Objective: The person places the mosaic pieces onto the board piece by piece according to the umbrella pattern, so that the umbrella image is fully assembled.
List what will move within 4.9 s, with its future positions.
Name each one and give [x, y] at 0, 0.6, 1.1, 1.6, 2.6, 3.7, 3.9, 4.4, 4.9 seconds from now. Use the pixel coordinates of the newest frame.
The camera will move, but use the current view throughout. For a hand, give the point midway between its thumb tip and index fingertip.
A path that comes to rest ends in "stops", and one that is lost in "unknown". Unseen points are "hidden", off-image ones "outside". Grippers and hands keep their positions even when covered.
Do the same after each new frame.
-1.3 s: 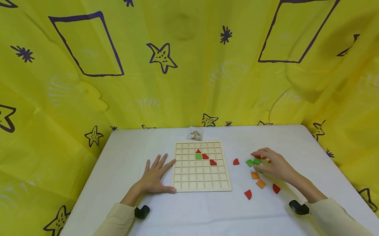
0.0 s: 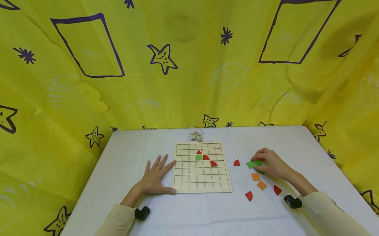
green square tile: [250, 165] [248, 163] [239, 158] [222, 157] [200, 162] stops
right hand: [255, 167] [254, 165] [245, 161] [228, 159] [205, 164] [204, 165] [204, 165] [203, 165] [209, 164]

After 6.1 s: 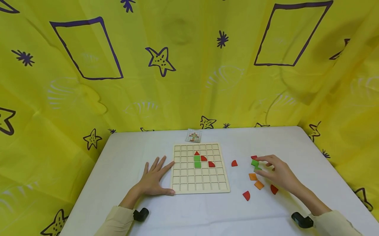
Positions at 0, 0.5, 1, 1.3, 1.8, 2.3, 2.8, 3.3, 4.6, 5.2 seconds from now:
green square tile: [258, 170] [258, 170] [257, 170] [259, 170] [252, 161] [234, 155] [214, 158] [207, 161] [205, 164] [205, 164]
right hand: [259, 167] [263, 173] [263, 173] [264, 172] [257, 163] [240, 157] [219, 159] [210, 162] [208, 165] [216, 157]

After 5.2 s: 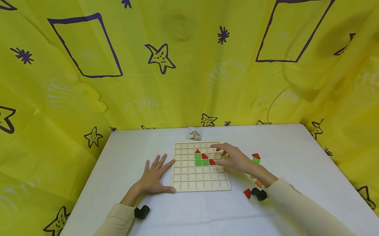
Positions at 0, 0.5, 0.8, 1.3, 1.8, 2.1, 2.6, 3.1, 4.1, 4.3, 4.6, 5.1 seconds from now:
green square tile: [256, 161] [256, 161] [256, 161] [256, 161] [256, 161] [256, 160] [256, 160] [256, 161] [251, 156] [246, 152] [237, 148] [220, 148]
right hand: [216, 155] [234, 153] [246, 152] [258, 154] [262, 162] [262, 164] [262, 164] [262, 164] [257, 158] [253, 154] [244, 150] [226, 150]

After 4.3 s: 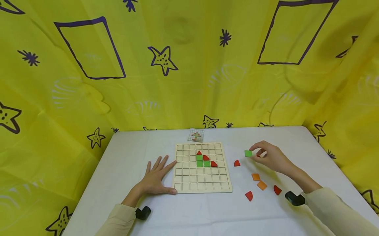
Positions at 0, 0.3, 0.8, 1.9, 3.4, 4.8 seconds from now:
green square tile: [248, 153] [239, 149] [222, 150] [194, 159] [193, 164] [193, 164]
right hand: [255, 155] [245, 152] [228, 152] [198, 160] [197, 165] [211, 158]

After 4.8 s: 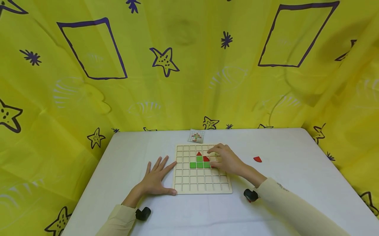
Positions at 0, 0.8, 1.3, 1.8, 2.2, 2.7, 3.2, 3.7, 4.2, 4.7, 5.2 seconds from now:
red quarter-circle tile: [237, 164] [237, 164] [237, 164] [237, 164] [237, 164] [237, 164] [232, 160] [213, 152] [197, 155] [193, 158] [193, 159]
right hand: [211, 159] [246, 157] [254, 160] [244, 163] [241, 165] [241, 166] [236, 161] [217, 154] [200, 157] [197, 159] [196, 160]

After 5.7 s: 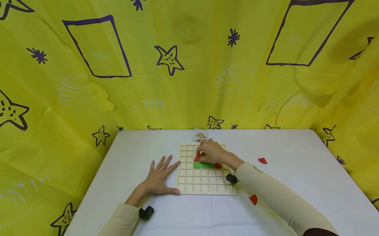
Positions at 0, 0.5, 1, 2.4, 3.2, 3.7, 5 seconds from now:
right hand: [200, 161] [200, 161] [200, 160] [261, 159] [266, 162] [264, 159] [263, 162]

